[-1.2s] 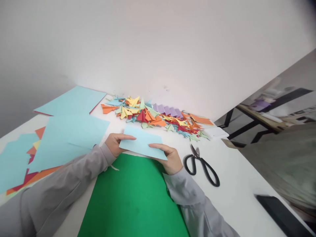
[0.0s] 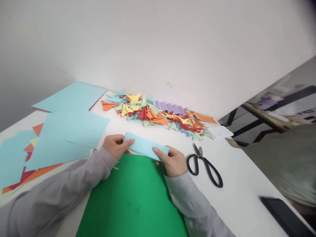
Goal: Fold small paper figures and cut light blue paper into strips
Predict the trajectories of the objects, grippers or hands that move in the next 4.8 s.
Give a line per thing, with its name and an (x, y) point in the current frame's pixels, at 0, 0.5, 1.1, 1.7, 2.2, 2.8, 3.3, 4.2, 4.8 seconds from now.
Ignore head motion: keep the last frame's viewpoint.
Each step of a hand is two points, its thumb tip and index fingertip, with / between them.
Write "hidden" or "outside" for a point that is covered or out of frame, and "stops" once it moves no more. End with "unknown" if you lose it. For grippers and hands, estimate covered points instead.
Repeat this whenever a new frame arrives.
small light blue paper rectangle: (146, 147) (142, 162) (144, 165) stops
left hand: (135, 140)/(130, 146) (148, 190)/(156, 177) (143, 196)/(149, 170) (144, 196)/(149, 168) (144, 197)/(150, 170) (146, 198)/(149, 169) stops
right hand: (153, 148)/(157, 154) (151, 162)/(155, 169) (158, 163)/(163, 170) (160, 165)/(161, 167) (162, 164)/(161, 166) (161, 166)/(160, 169) stops

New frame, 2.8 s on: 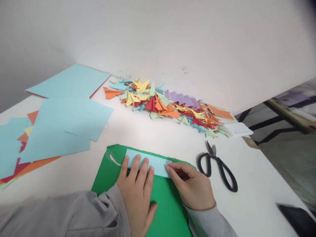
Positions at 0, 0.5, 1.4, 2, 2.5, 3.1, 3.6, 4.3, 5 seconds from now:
left hand: (150, 197)/(155, 167) (151, 196)/(155, 167) (152, 197)/(154, 167) (152, 197)/(154, 168) (154, 196)/(154, 168) (159, 198)/(153, 167) (162, 201)/(155, 168) (138, 194)/(135, 165) (133, 172)/(133, 172)
right hand: (169, 165)/(168, 167) (169, 165)/(167, 167) (169, 166)/(170, 169) (170, 166)/(169, 167) (162, 173)/(163, 168) (157, 181)/(154, 166) (152, 191)/(154, 169) (164, 188)/(160, 174) (157, 176)/(156, 169)

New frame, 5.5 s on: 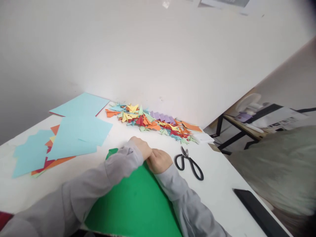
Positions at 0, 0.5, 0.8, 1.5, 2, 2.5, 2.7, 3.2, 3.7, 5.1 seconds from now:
small light blue paper rectangle: (139, 151) (140, 142) (142, 138) (142, 139) (143, 140) (146, 132) (140, 133) (138, 152) (139, 153) (136, 161)
left hand: (145, 153)/(144, 154) (135, 143)/(137, 143) (130, 134)/(132, 135) (136, 138)/(138, 140) (136, 138)/(139, 140) (132, 129)/(131, 132) (139, 133)/(139, 136) (142, 143)/(144, 144) (145, 146)/(146, 146) (143, 143)/(142, 146)
right hand: (147, 153)/(146, 156) (145, 147)/(142, 145) (151, 146)/(148, 143) (150, 146)/(148, 143) (151, 144)/(147, 141) (158, 141)/(157, 140) (151, 146)/(148, 144) (149, 142)/(146, 139) (149, 142)/(148, 145) (146, 143)/(146, 145)

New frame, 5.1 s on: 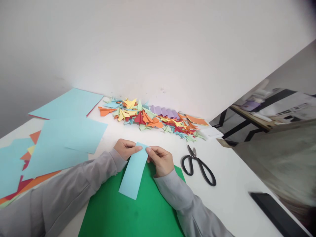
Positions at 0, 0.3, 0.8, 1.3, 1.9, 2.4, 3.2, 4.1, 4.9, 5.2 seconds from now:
small light blue paper rectangle: (135, 170) (134, 170) (133, 174) (132, 175) (134, 166) (136, 163) (144, 157) (145, 166) (150, 164) (163, 151)
left hand: (143, 148)/(142, 151) (142, 148)/(140, 151) (142, 146)/(140, 149) (144, 147)/(138, 150) (145, 146)/(138, 151) (142, 142)/(138, 147) (145, 149)/(139, 153) (145, 153)/(142, 158) (144, 156)/(146, 161) (143, 158)/(144, 163)
right hand: (146, 148)/(146, 150) (146, 148)/(145, 149) (143, 151)/(144, 152) (143, 150)/(143, 151) (147, 147)/(147, 149) (145, 147)/(146, 152) (154, 143)/(153, 147) (144, 150)/(147, 153) (149, 146)/(151, 147) (164, 138)/(166, 139)

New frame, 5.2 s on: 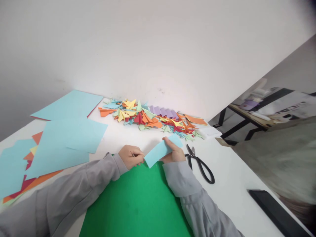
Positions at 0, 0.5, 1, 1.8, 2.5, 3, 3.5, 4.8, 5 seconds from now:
small light blue paper rectangle: (162, 149) (149, 161) (158, 152) (154, 158) (143, 163) (146, 161) (143, 149) (140, 159) (141, 159)
left hand: (143, 156)/(144, 161) (146, 153)/(144, 159) (144, 153)/(141, 158) (146, 152)/(142, 155) (147, 157)/(141, 163) (148, 156)/(143, 161) (144, 148)/(138, 141) (137, 143)/(136, 133) (136, 143)/(136, 133)
right hand: (163, 138)/(166, 139) (149, 144)/(152, 147) (161, 138)/(162, 140) (155, 141)/(154, 145) (153, 142)/(153, 145) (160, 141)/(158, 141) (151, 144)/(150, 147) (148, 147)/(150, 142) (147, 145)/(148, 143)

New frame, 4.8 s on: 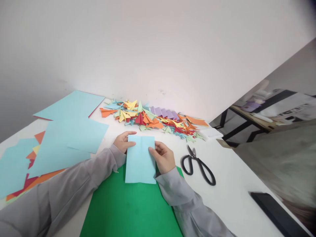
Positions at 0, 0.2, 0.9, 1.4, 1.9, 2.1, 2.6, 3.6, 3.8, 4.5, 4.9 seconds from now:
left hand: (138, 143)/(137, 134) (137, 144)/(136, 133) (132, 147)/(138, 143) stops
right hand: (149, 147)/(150, 143) (148, 146)/(148, 144) (149, 150)/(142, 145) (150, 151)/(142, 146) (149, 152)/(140, 148) stops

